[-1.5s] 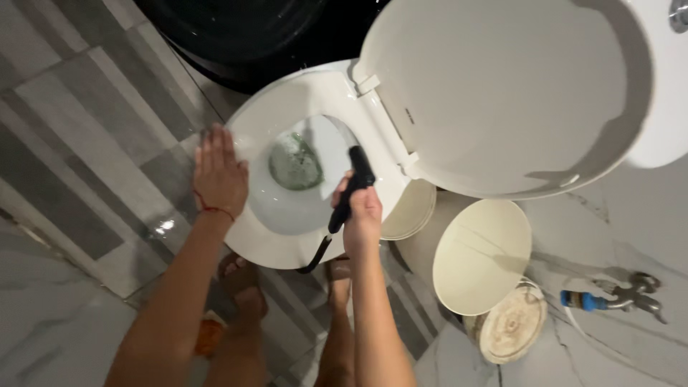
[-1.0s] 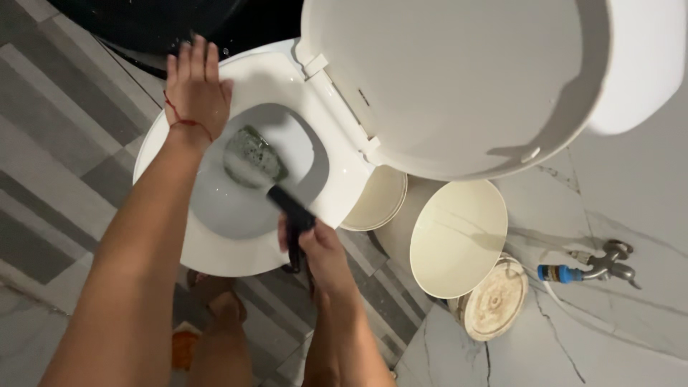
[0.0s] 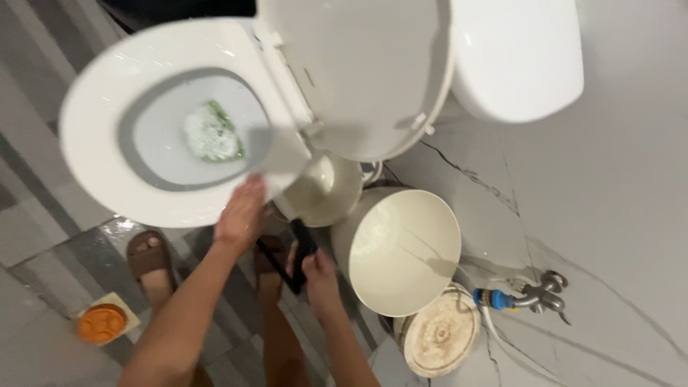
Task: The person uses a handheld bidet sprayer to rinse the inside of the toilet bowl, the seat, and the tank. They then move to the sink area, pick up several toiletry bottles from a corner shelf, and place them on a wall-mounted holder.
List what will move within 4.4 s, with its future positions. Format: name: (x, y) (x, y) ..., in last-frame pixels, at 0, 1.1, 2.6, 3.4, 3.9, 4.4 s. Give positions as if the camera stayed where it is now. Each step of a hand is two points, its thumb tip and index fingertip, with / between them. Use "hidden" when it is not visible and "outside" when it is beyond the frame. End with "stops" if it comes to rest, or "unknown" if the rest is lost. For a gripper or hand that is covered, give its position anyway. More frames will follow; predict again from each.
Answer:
black handheld bidet sprayer: (303, 244) (346, 227) (227, 131) (264, 225) (259, 280) (199, 272)
left hand: (270, 207)/(263, 177) (295, 197)/(284, 164) (215, 61)/(178, 16) (269, 85)/(247, 51) (236, 246)/(243, 219) (195, 197)/(179, 166)
right hand: (310, 255)/(293, 249) (349, 237)/(335, 229) (226, 141)/(210, 142) (261, 241)/(250, 229) (266, 297)/(253, 281) (209, 285)/(198, 280)

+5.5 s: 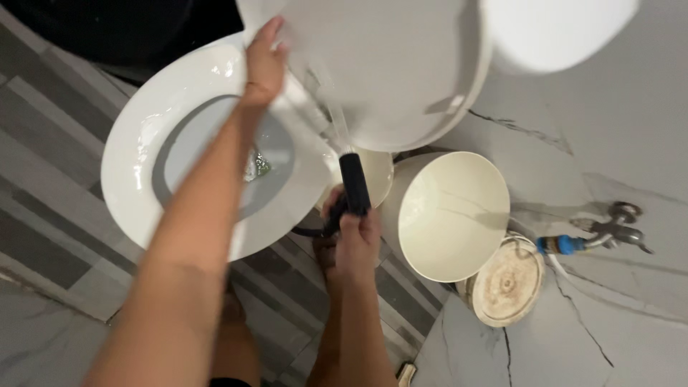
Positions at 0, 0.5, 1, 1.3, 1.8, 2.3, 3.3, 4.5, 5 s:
black handheld bidet sprayer: (353, 191) (409, 195) (395, 240) (331, 297) (328, 295) (337, 290) (331, 296) (287, 260) (325, 244)
cream oval toilet lid: (376, 59) (353, 43) (337, 76) (241, 168) stops
left hand: (284, 44)/(276, 16) outside (354, 48)/outside (194, 222)/(159, 217) (234, 260)/(212, 237) (243, 267)/(223, 239) (228, 259)/(226, 234) (272, 183)/(221, 163) (285, 127)/(269, 92)
right hand: (349, 206)/(341, 190) (414, 220)/(391, 195) (414, 263)/(383, 243) (344, 314)/(326, 293) (335, 308)/(333, 286) (343, 301)/(334, 297) (340, 308)/(331, 300) (293, 272)/(288, 262) (330, 253)/(320, 249)

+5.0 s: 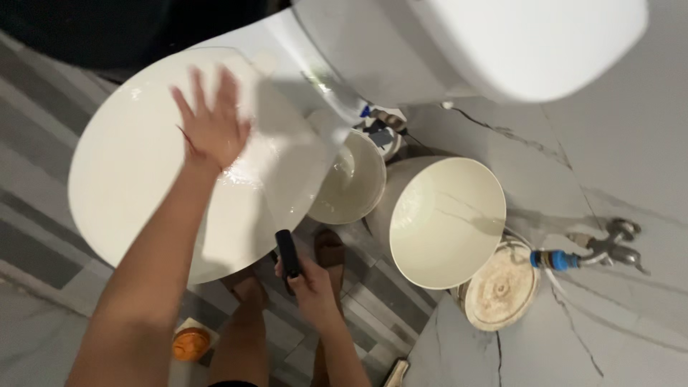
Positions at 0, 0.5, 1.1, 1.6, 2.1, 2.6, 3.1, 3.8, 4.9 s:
black handheld bidet sprayer: (287, 256) (331, 242) (366, 193) (375, 178) (366, 169) (364, 163) (371, 152) (384, 169) (385, 188)
left hand: (251, 116)/(230, 73) (292, 192)/(308, 164) (341, 144)/(330, 100) (343, 120)/(339, 90) (374, 135)/(365, 97) (344, 72)/(318, 13) (263, 69)/(255, 29) (278, 80)/(248, 45) (354, 133)/(346, 132)
right hand: (291, 268)/(282, 260) (330, 256)/(322, 247) (368, 208)/(357, 196) (373, 193)/(362, 188) (368, 183)/(359, 174) (364, 180)/(359, 169) (384, 163)/(359, 158) (407, 159)/(381, 155) (391, 202)/(377, 199)

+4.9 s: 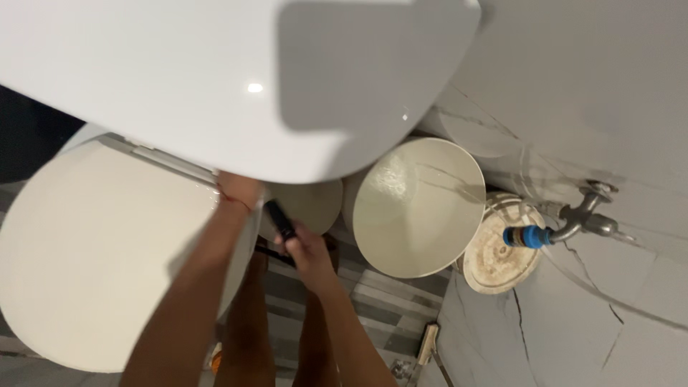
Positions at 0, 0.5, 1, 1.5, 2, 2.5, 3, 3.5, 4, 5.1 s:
black handheld bidet sprayer: (281, 223) (251, 260) (232, 278) (192, 249) (173, 275) (167, 270) (133, 287) (145, 294) (98, 246) (171, 235)
left hand: (258, 164)/(253, 165) (200, 106)/(216, 97) (211, 232)/(224, 209) (188, 281)/(191, 252) (165, 306)/(171, 269) (167, 299)/(149, 264) (136, 322)/(126, 283) (128, 327)/(139, 276) (84, 306)/(114, 239) (164, 273)/(166, 231)
right hand: (288, 236)/(279, 235) (272, 273)/(271, 253) (232, 302)/(221, 289) (201, 263)/(198, 259) (217, 129)/(179, 91) (89, 85)/(24, 90) (153, 110)/(71, 84) (109, 141)/(25, 74) outside outside

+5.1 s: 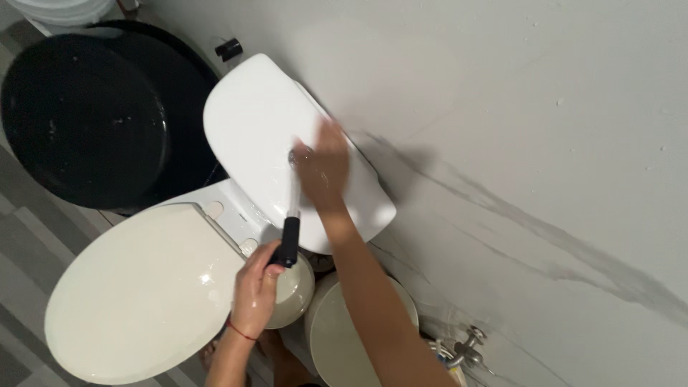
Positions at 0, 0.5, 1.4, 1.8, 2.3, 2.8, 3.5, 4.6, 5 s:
black handheld bidet sprayer: (288, 244) (283, 240) (280, 247) (309, 251) (364, 279) (377, 289) (385, 290) (366, 306) (357, 305)
left hand: (281, 260)/(282, 243) (281, 260)/(274, 240) (277, 267)/(271, 251) (295, 271)/(301, 247) (349, 290)/(353, 273) (369, 300)/(372, 281) (374, 301)/(383, 282) (347, 316)/(362, 297) (339, 314)/(350, 295)
right hand: (298, 143)/(322, 126) (279, 134)/(300, 102) (256, 178)/(236, 153) (240, 148)/(233, 115) (361, 202)/(389, 186) (389, 219)/(404, 204) (442, 219)/(432, 195) (413, 227)/(401, 212) (393, 238)/(388, 226)

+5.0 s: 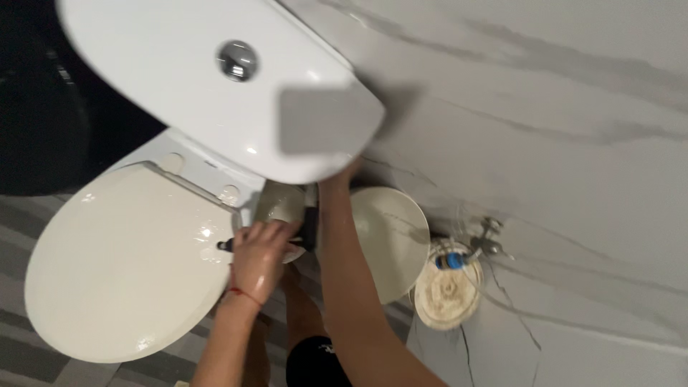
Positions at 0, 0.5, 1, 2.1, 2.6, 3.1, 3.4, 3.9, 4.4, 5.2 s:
black handheld bidet sprayer: (305, 231) (287, 214) (276, 211) (197, 184) (202, 185) (172, 180) (221, 198) (258, 222) (266, 225) (254, 203)
left hand: (287, 246)/(294, 222) (275, 231)/(277, 210) (272, 228)/(268, 204) (200, 203)/(191, 180) (200, 202)/(195, 179) (169, 201)/(172, 180) (223, 215)/(213, 199) (262, 239)/(249, 224) (270, 241)/(258, 228) (253, 221)/(247, 208)
right hand: (349, 145)/(341, 132) (301, 155)/(292, 148) (298, 169)/(285, 168) (208, 139)/(181, 121) (177, 109)/(151, 84) (182, 98)/(151, 62) (259, 154)/(235, 135) (261, 183)/(255, 173) (293, 203)/(292, 202) (244, 184)/(227, 174)

